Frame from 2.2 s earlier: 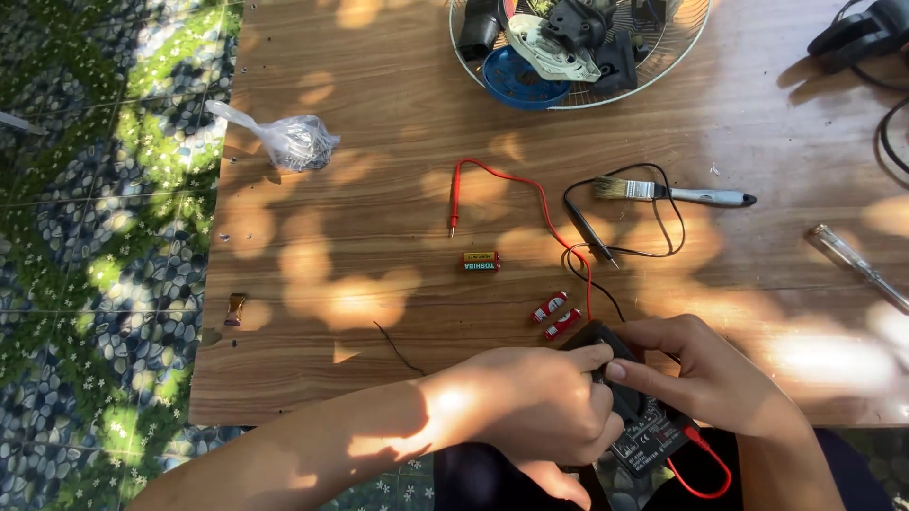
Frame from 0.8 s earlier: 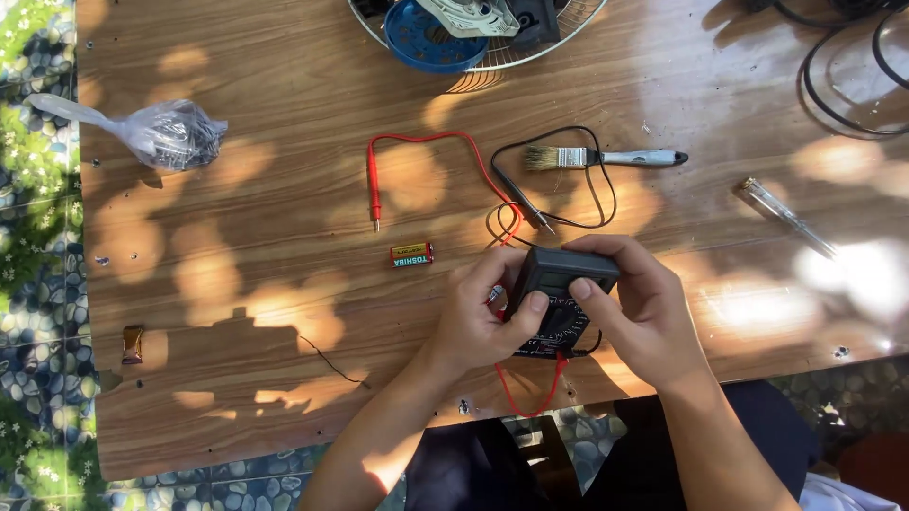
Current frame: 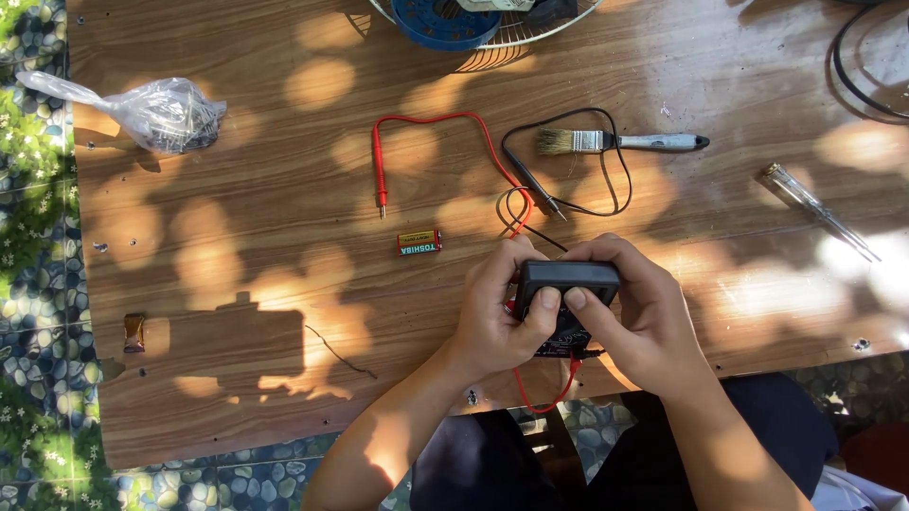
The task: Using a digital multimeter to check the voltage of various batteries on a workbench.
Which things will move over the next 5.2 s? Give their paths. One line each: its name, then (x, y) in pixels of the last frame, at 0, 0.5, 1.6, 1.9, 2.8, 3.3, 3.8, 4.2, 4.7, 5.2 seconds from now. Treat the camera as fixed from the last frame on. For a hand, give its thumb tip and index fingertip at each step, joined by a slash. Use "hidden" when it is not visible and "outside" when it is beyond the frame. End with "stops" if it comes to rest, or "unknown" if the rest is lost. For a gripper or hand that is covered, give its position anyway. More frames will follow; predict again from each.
black digital multimeter with test leads: (564, 305) (566, 309) (542, 297) (557, 278) (534, 270) (533, 266) (475, 272) (480, 273) (550, 245) (556, 229)
left hand: (553, 287)/(549, 274) (557, 291)/(551, 276) (516, 271)/(523, 253) (499, 259)/(517, 194) (511, 254)/(522, 201) (515, 262)/(529, 204) (478, 244)/(536, 221) (457, 245)/(540, 213) (512, 234)/(513, 183) (534, 247)/(521, 202)
right hand: (573, 291)/(564, 261) (574, 293)/(565, 263) (587, 281)/(573, 251) (606, 249)/(596, 231) (570, 297)/(563, 292) (554, 316)/(565, 312) (563, 304)/(565, 291) (546, 309)/(546, 272) (585, 260)/(578, 244) (586, 243)/(616, 231)

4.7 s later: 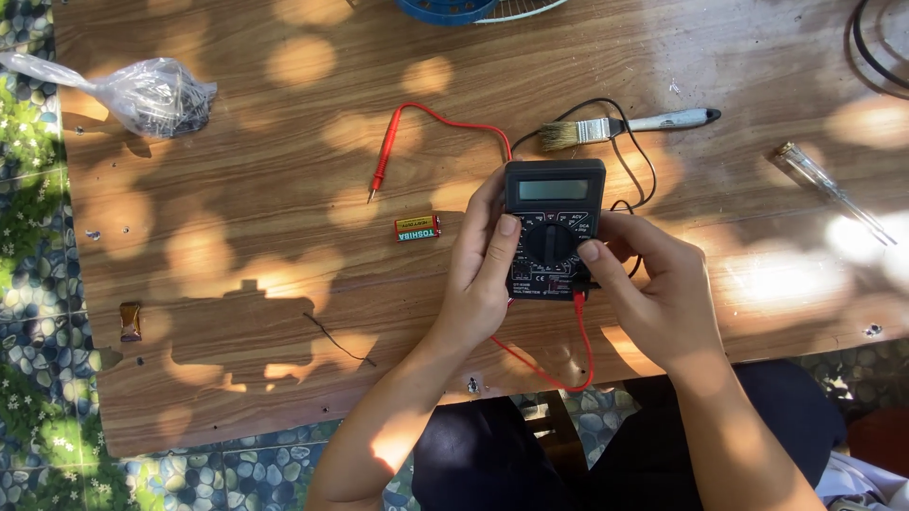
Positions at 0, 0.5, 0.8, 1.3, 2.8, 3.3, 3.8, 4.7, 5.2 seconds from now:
black digital multimeter with test leads: (551, 230) (557, 214) (567, 221) (568, 230) (549, 224) (548, 234) (628, 221) stops
left hand: (511, 219)/(513, 166) (534, 232)/(521, 185) (550, 258)/(535, 207) (538, 261)/(528, 207) (511, 242)/(510, 192) (503, 236)/(506, 187) (564, 273)/(576, 243) (573, 293)/(571, 268) (568, 284)/(569, 265)
right hand: (587, 245)/(581, 229) (588, 227)/(620, 215) (578, 245)/(586, 260) (573, 249)/(580, 279) (551, 242)/(568, 275) (646, 227)/(638, 211) (678, 215)/(664, 206) (663, 233)/(647, 201) (663, 242)/(655, 217)

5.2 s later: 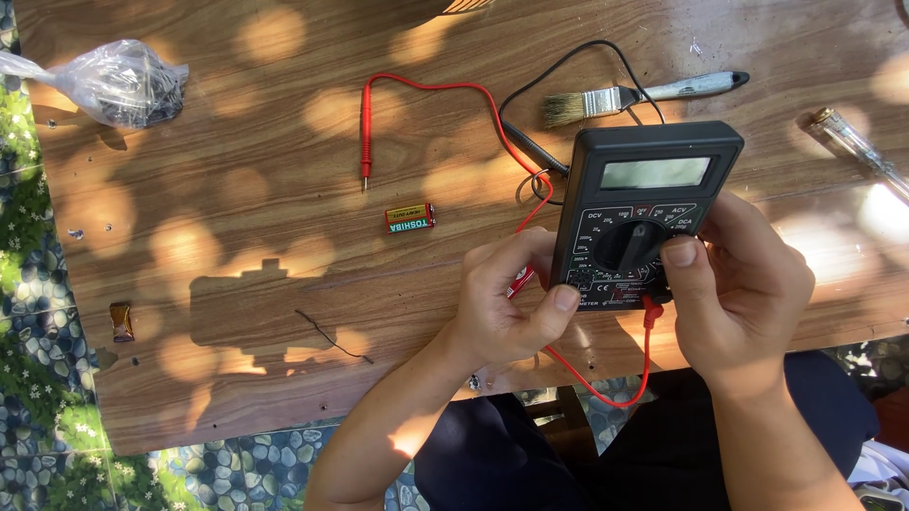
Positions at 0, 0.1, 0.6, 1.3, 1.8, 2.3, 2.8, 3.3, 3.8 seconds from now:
black digital multimeter with test leads: (641, 217) (633, 222) (612, 233) (650, 250) (652, 251) (648, 247) (649, 250) (659, 259) (630, 227)
left hand: (574, 287)/(576, 263) (578, 279)/(573, 268) (569, 281)/(545, 282) (588, 337)/(577, 309) (584, 337)/(572, 315) (585, 342)/(572, 312) (590, 355)/(577, 309) (588, 350)/(582, 305) (576, 308)/(545, 309)
right hand: (684, 237)/(674, 205) (675, 241)/(677, 196) (651, 255)/(659, 210) (698, 269)/(695, 222) (703, 272)/(699, 225) (698, 269)/(685, 218) (699, 274)/(683, 225) (703, 289)/(690, 238) (673, 244)/(674, 204)

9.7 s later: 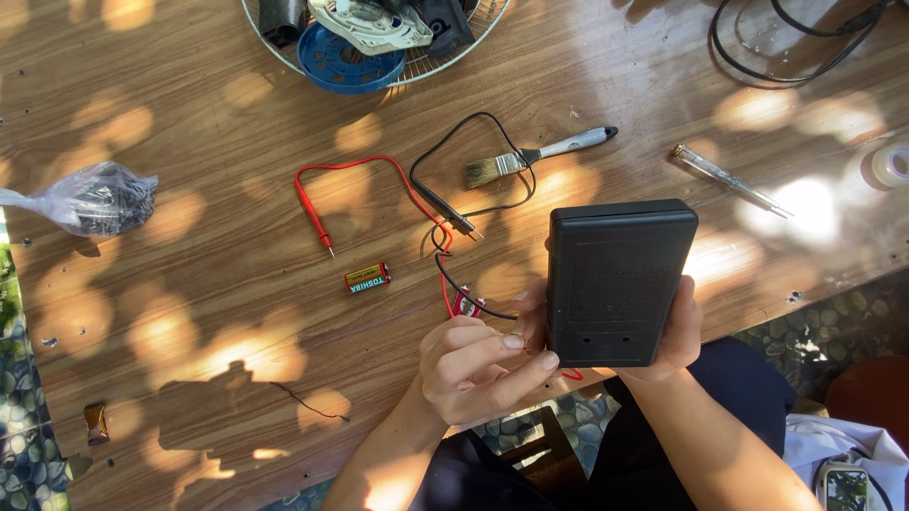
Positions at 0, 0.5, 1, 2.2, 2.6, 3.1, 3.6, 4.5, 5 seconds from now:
black digital multimeter with test leads: hidden (618, 290) (613, 289) (589, 301) (605, 307) (632, 315) (605, 261) (664, 301) (715, 321)
left hand: (560, 380)/(552, 362) (557, 388)/(552, 365) (550, 380)/(554, 366) (564, 388)/(564, 382) (543, 455)/(490, 392) (511, 447)/(457, 367) (693, 426)/(639, 284) (690, 463)/(693, 337) (734, 490)/(759, 332)

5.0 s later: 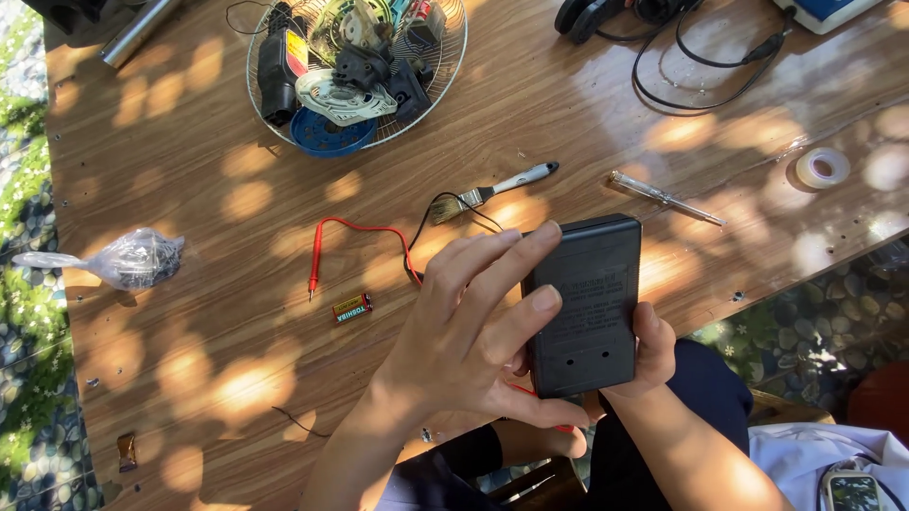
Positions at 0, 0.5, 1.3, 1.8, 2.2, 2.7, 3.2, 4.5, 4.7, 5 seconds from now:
black digital multimeter with test leads: (582, 307) (555, 308) (553, 309) (531, 288) (516, 279) (500, 287) (489, 271) (453, 243) (422, 224) (358, 206)
left hand: (590, 436)/(552, 298) (546, 412)/(540, 296) (548, 406)/(544, 293) (542, 378)/(500, 223) (514, 379)/(473, 199) (525, 386)/(482, 212) (506, 351)/(453, 177) (501, 306)/(421, 166) (470, 275)/(390, 152) (408, 234)/(309, 136)
right hand: (641, 309)/(549, 282) (619, 314)/(525, 260) (645, 334)/(530, 277) (606, 277)/(514, 282) (572, 290)/(507, 260) (527, 311)/(505, 239) (530, 281)/(495, 257) (530, 270)/(462, 251) (557, 237)/(533, 219) (607, 195)/(603, 176)

